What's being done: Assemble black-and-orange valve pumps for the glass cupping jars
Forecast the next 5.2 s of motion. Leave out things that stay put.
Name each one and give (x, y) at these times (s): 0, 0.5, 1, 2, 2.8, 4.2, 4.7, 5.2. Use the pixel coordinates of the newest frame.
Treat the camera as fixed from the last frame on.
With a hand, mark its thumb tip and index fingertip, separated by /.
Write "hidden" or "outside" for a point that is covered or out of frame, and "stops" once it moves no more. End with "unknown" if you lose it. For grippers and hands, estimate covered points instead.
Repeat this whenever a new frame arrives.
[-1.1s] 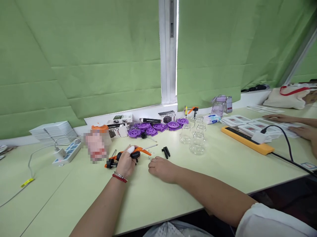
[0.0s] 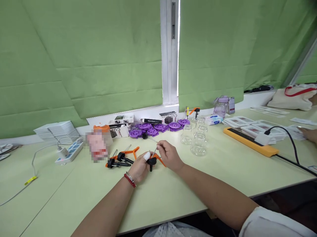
black-and-orange pump assembly: (152, 161) (155, 163) (158, 164) (157, 165) (153, 167) (141, 154) stops
short black plastic tube: hidden hidden hidden hidden hidden (168, 149) (161, 151) (157, 157)
left hand: (151, 152)/(155, 153) (154, 155)/(159, 156) (156, 157)/(161, 158) (156, 159)/(159, 159) (152, 159)/(158, 157) (146, 152)/(143, 151) (146, 151)/(144, 151) (148, 153)/(146, 151)
right hand: (159, 147)/(157, 148) (158, 146)/(156, 149) (157, 148)/(155, 149) (156, 152)/(155, 154) (153, 169)/(148, 164) (169, 149)/(171, 150) (165, 149)/(163, 149) (157, 159)/(155, 159)

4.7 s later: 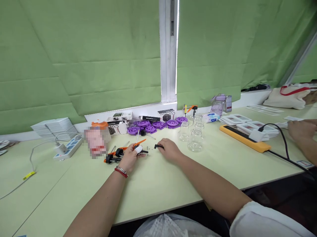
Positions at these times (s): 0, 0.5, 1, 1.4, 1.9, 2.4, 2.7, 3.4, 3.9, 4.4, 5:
black-and-orange pump assembly: (138, 149) (139, 149) (139, 150) (140, 150) (140, 150) (141, 146) (141, 141) (144, 143) (147, 146) (149, 150) (141, 150)
short black plastic tube: (158, 146) (154, 152) (154, 153) (154, 154) (153, 154) (152, 151) (149, 151) (152, 158) (154, 160) (155, 162) hidden
left hand: (144, 147)/(141, 146) (145, 148)/(144, 147) (147, 155)/(144, 146) (147, 155)/(144, 148) (148, 156)/(145, 147) (148, 152)/(141, 141) (147, 149)/(142, 137) (156, 163)/(143, 135) (159, 164)/(148, 138) (158, 167)/(151, 140) (149, 155)/(144, 140)
right hand: (162, 145)/(161, 145) (154, 154)/(152, 154) (154, 155)/(152, 155) (154, 155)/(152, 156) (154, 157)/(150, 157) (152, 154)/(146, 152) (150, 154)/(146, 151) (149, 154)/(148, 156) (150, 153)/(147, 152) (149, 155)/(148, 157) (157, 143)/(155, 146)

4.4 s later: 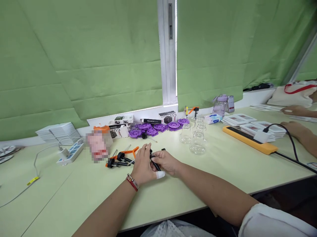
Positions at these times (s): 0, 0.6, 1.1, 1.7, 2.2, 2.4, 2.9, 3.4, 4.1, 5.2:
black-and-orange pump assembly: (151, 153) (142, 154) (145, 164) (146, 164) (146, 164) (146, 164) (147, 164) stops
left hand: (161, 171)/(153, 144) (151, 159)/(145, 143) (147, 153)/(151, 154) (146, 152)/(151, 154) (146, 153)/(151, 154) (147, 153)/(152, 154) (148, 154)/(153, 156) (150, 152)/(156, 157) (151, 153)/(156, 159) (149, 152)/(155, 156)
right hand: (151, 159)/(150, 161) (159, 147)/(157, 149) (159, 156)/(158, 158) (157, 159)/(158, 160) (157, 159)/(157, 162) (158, 160)/(158, 162) (150, 158)/(148, 157) (153, 158)/(151, 158) (152, 160)/(151, 159) (151, 163)/(151, 158)

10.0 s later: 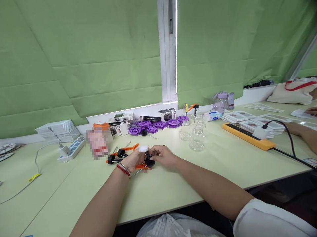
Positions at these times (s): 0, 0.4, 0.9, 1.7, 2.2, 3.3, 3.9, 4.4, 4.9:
black-and-orange pump assembly: (150, 161) (149, 161) (149, 161) (149, 162) (148, 162) (142, 150) (129, 151) (128, 153) (127, 153)
short black plastic tube: hidden hidden hidden hidden hidden (155, 152) (137, 153) (140, 155) (140, 155)
left hand: (149, 147)/(155, 155) (149, 147)/(156, 155) (150, 148)/(156, 154) (149, 147)/(155, 155) (149, 148)/(156, 155) (148, 148)/(147, 140) (126, 146)/(127, 144) (128, 150)/(128, 147) (130, 149)/(129, 147)
right hand: (151, 159)/(151, 157) (151, 159)/(150, 157) (151, 159)/(151, 156) (150, 157)/(150, 155) (150, 158)/(150, 156) (152, 154)/(155, 157) (167, 140)/(166, 138) (160, 139)/(160, 137) (159, 140)/(158, 140)

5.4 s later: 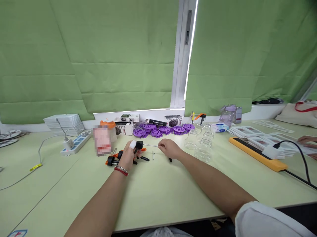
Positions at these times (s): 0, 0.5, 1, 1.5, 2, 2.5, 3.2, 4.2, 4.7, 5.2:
black pump body with metal rod: (139, 145) (141, 154) (140, 150) (143, 150) (142, 150) (134, 149) (125, 147) (149, 154) (151, 158) (154, 158)
short black plastic tube: (170, 160) (165, 160) (160, 160) (154, 161) (163, 153) (167, 153) (169, 154) (169, 154) hidden hidden
orange forked lever: (143, 149) (143, 149) (143, 149) (143, 149) (143, 149) (143, 149) (137, 151) (169, 150) (166, 163) (170, 159)
left hand: (136, 142)/(137, 142) (146, 148)/(144, 149) (140, 145)/(141, 144) (147, 147)/(146, 145) (145, 146)/(143, 145) (135, 144)/(133, 143) (126, 141)/(125, 142) (153, 159)/(152, 151) (157, 161)/(156, 153) (160, 161)/(157, 151)

